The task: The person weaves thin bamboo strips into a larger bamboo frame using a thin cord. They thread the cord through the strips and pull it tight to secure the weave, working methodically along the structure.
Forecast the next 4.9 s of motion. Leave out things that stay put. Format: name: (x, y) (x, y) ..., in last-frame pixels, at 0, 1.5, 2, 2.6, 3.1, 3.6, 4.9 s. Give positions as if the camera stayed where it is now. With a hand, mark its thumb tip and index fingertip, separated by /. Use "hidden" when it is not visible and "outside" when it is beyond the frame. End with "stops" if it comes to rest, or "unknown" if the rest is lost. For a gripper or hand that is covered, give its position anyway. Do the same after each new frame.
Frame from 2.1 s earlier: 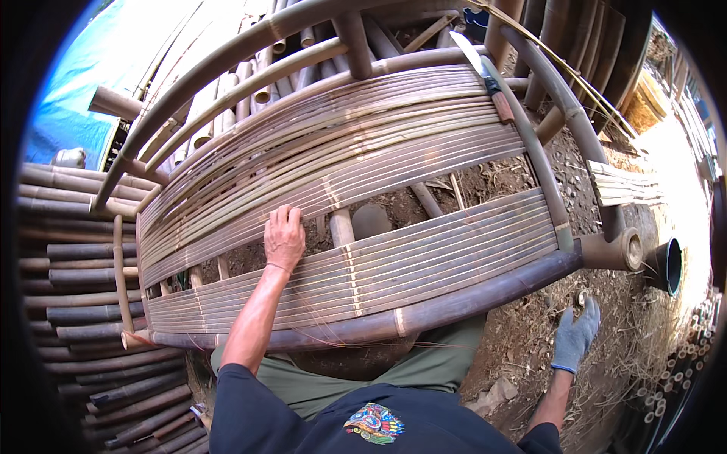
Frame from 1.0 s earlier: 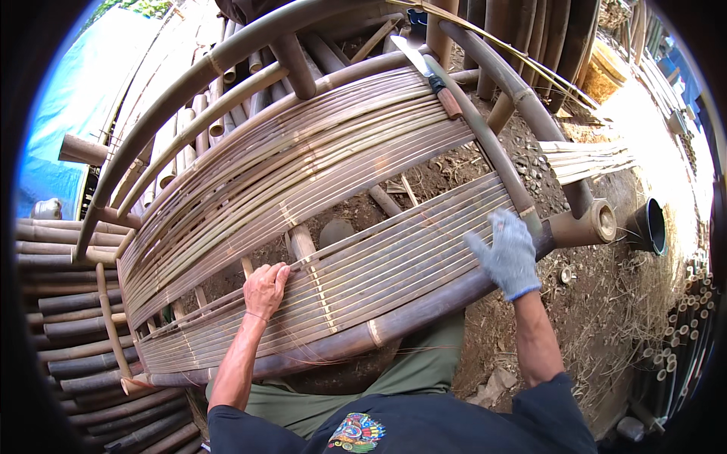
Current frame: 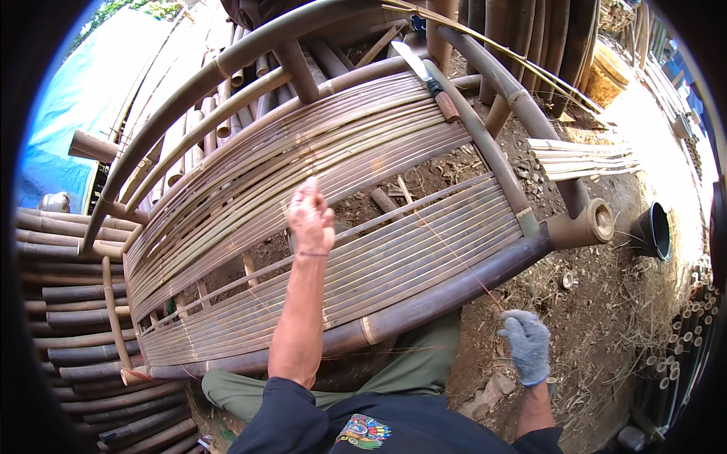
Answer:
long thin bamboo strip: (331, 241) (306, 259) (304, 262) (313, 258) (308, 259) (309, 261) (296, 264)
thin orange cord: (454, 252) (483, 244) (490, 260) (440, 223) (438, 215) (437, 236) hidden
left hand: (313, 179)/(317, 186) (404, 187)/(404, 198) (404, 210)/(394, 224) (412, 207)/(403, 221) (410, 206)/(403, 223) (411, 211)/(401, 225) (214, 274)/(217, 273)
right hand: (509, 322)/(504, 318) (580, 274)/(573, 273) (586, 318)/(594, 307) (444, 238)/(459, 243) (457, 193)/(469, 203) (467, 269)/(460, 258) (333, 275)/(337, 275)

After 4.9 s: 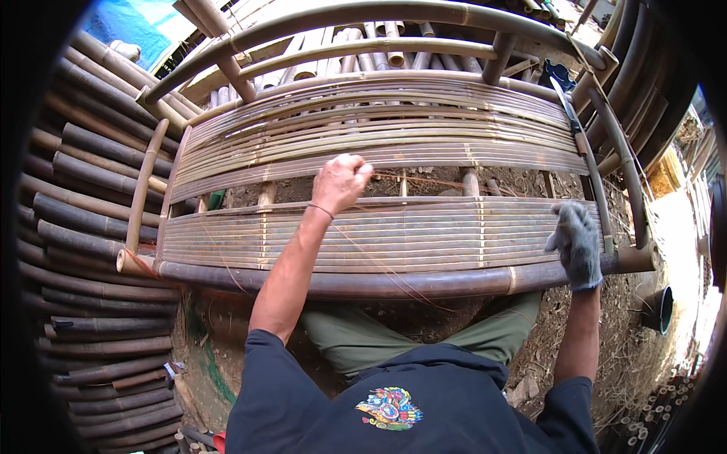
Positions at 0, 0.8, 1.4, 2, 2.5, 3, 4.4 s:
thin orange cord: (426, 182) (405, 203) (405, 227) (433, 216) (405, 211) (406, 208) (412, 209)
left hand: (375, 172)/(370, 174) (390, 239)/(389, 209) (390, 215)/(377, 211) (417, 229)/(433, 202) (363, 192)/(372, 195) (398, 198)/(394, 199) (401, 204)/(399, 202)
right hand: (556, 208)/(549, 212) (457, 184)/(451, 193) (402, 252)/(408, 252) (447, 235)/(447, 238) (491, 172)/(495, 177) (421, 201)/(427, 195) (426, 215)/(432, 215)

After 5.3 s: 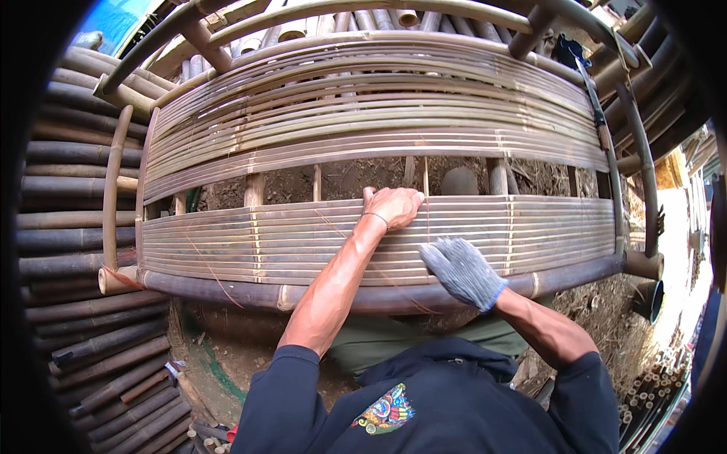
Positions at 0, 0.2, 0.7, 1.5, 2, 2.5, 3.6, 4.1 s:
thin orange cord: (428, 227) (451, 230) (441, 249) (467, 233) (467, 233) (467, 233) (467, 233) hidden
thin orange cord: (375, 269) (375, 269) (375, 269) (429, 305) (398, 310) (327, 202) (320, 279) (260, 285)
left hand: (416, 194)/(414, 207) (417, 194)/(411, 207) (480, 194)/(472, 188) (387, 282)/(393, 276) (339, 244)/(333, 240) (319, 183)/(321, 183) (390, 363)/(387, 350) (307, 267)/(305, 248)
right hand: (437, 268)/(434, 256) (456, 280)/(454, 262) (444, 279)/(443, 272) (617, 306)/(628, 303) (452, 301)/(442, 297) (365, 181)/(370, 179) (580, 403)/(567, 398) (334, 182)/(343, 196)

